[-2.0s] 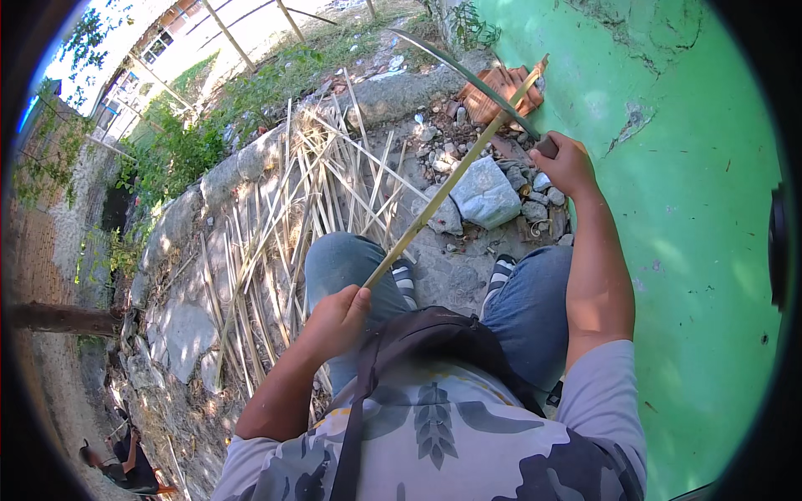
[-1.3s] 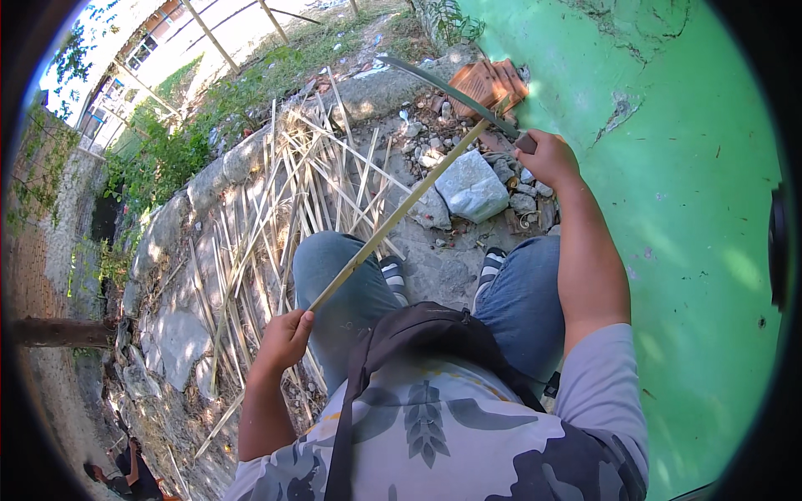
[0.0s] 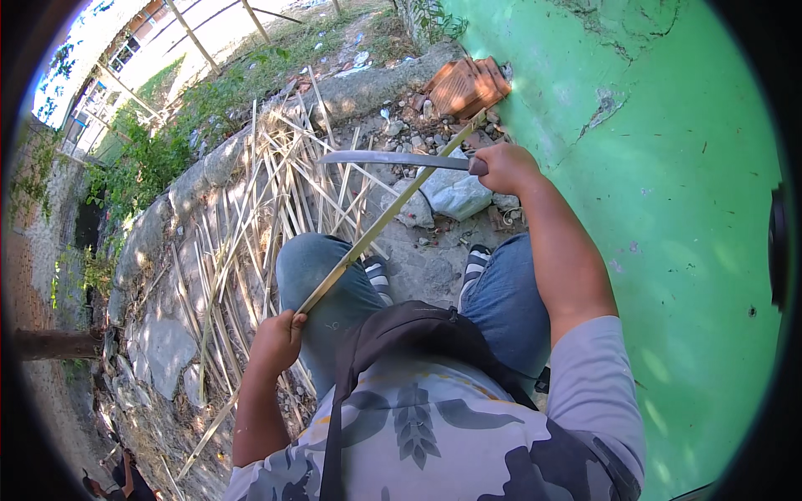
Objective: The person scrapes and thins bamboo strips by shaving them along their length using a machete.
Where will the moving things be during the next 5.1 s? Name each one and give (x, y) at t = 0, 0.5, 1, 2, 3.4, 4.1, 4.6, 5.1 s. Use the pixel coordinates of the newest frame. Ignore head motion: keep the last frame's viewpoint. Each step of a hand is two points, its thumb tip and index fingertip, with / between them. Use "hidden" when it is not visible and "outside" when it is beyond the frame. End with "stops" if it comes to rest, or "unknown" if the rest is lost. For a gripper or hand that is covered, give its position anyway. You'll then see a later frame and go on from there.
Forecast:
machete with wooden handle: (415, 159) (426, 148) (424, 146) (426, 142) (436, 139) (403, 144) (415, 126) (406, 138)
right hand: (486, 173)/(483, 165) (493, 169)/(490, 162) (493, 169)/(486, 164) (497, 170)/(491, 163) (500, 171)/(493, 164) (474, 175)/(467, 171) (481, 162)/(471, 157) (477, 173)/(468, 167)

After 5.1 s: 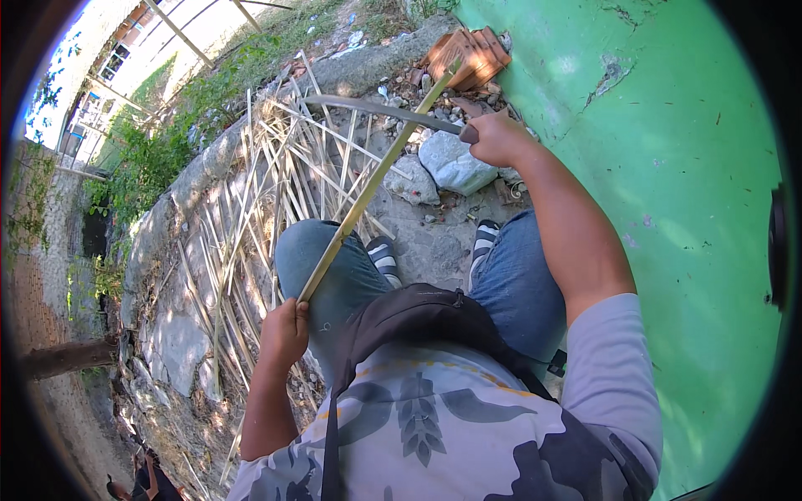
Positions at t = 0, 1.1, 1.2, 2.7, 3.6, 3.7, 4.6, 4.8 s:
machete with wooden handle: (399, 113) (357, 186) (361, 167) (373, 131) (359, 172) (405, 110) (346, 183) (341, 194)
right hand: (477, 144)/(467, 139) (454, 170)/(442, 164) (457, 168)/(445, 162) (443, 170)/(439, 158) (446, 177)/(436, 171) (462, 158)/(454, 149) (430, 192)/(429, 183) (425, 195)/(423, 187)

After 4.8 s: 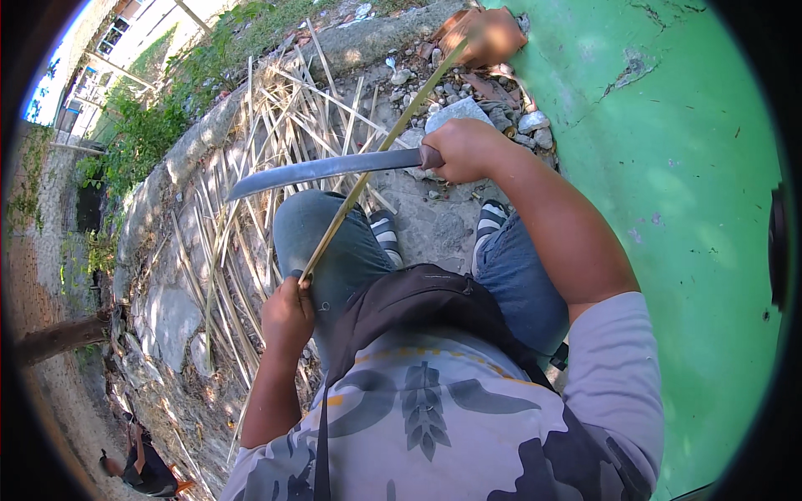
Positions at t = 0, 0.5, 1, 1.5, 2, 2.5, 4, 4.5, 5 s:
machete with wooden handle: (350, 164) (350, 147) (381, 102) (365, 130) (356, 122) (364, 113) (424, 72) (439, 70) (450, 55)
right hand: (439, 171)/(436, 162) (441, 171)/(445, 161) (455, 148)/(451, 137) (449, 150)/(446, 142) (450, 143)/(446, 137) (458, 141)/(453, 131) (494, 123)/(488, 112) (506, 119)/(500, 109) (506, 110)/(507, 103)

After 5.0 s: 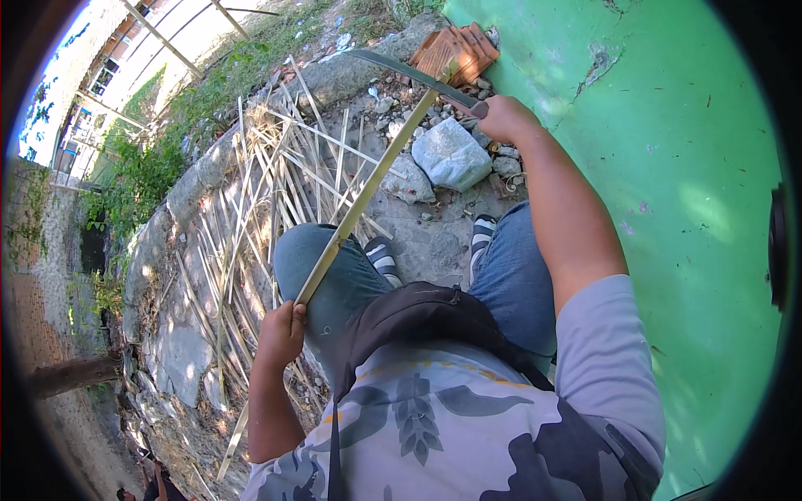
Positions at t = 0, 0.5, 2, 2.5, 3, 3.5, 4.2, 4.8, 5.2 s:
machete with wooden handle: (424, 79) (441, 67) (406, 22) (358, 123) (369, 118) (407, 74) (384, 95) (384, 101) (417, 76)
long yellow-green bamboo strip: (338, 238) (346, 231) (359, 191) (346, 193) (359, 198) (369, 204) (362, 202) (369, 199) (374, 203)
left hand: (302, 304)/(298, 316) (303, 302)/(300, 314) (352, 264)/(352, 257) (342, 257)/(340, 279) (343, 252)/(344, 277) (352, 256)/(348, 277) (349, 258)/(346, 277) (351, 257)/(351, 277) (356, 259)/(353, 273)
right hand: (482, 124)/(483, 118) (484, 129)/(483, 127) (480, 93)/(490, 90) (454, 121)/(455, 116) (452, 125)/(454, 117) (478, 106)/(482, 102) (470, 114)/(465, 105) (460, 124)/(463, 115) (478, 122)/(478, 117)

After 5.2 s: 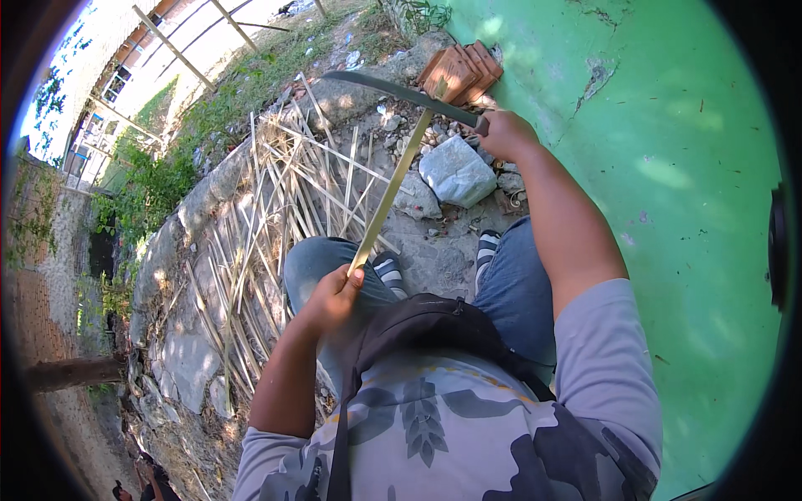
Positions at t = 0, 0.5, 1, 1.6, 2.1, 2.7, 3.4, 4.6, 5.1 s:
machete with wooden handle: (416, 98) (397, 97) (378, 62) (418, 49) (486, 40) (468, 44) (362, 110) (351, 184) (363, 155)
long yellow-green bamboo strip: (377, 219) (371, 213) (374, 214) (392, 217) (396, 219) (381, 215) (362, 208) (363, 218) (365, 217)
right hand: (475, 140)/(476, 135) (463, 134)/(473, 124) (443, 123)/(451, 103) (451, 111)/(460, 104) (479, 92)/(489, 94) (481, 102)/(493, 95) (441, 137)/(457, 123) (435, 179)/(430, 172) (440, 166)/(437, 161)

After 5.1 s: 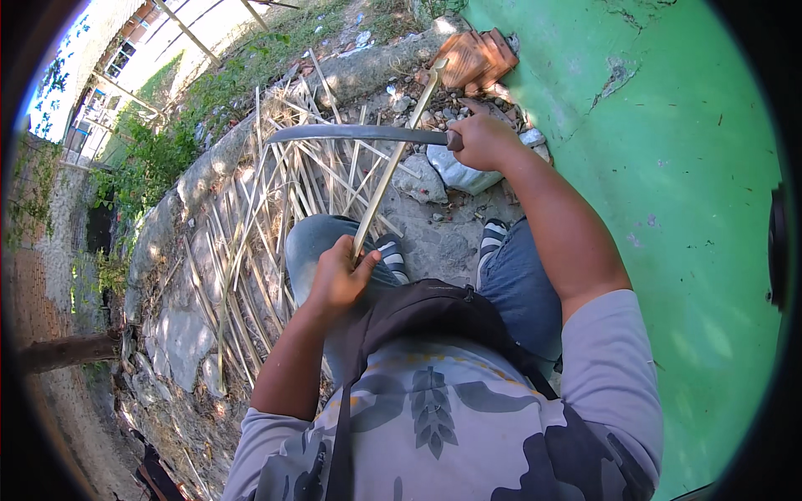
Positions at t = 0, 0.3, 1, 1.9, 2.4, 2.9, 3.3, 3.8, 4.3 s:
machete with wooden handle: (378, 133) (380, 117) (374, 131) (388, 99) (403, 103) (411, 77) (493, 49) (495, 39) (429, 35)
left hand: (379, 252)/(359, 258) (379, 253)/(360, 258) (376, 256)/(358, 260) (373, 261)/(357, 264) stops
right hand: (458, 150)/(454, 144) (456, 143)/(460, 140) (456, 147)/(457, 141) (473, 132)/(474, 127) (479, 132)/(483, 126) (484, 123)/(492, 118) (509, 112)/(513, 107) (501, 106)/(503, 103) (487, 104)/(499, 102)

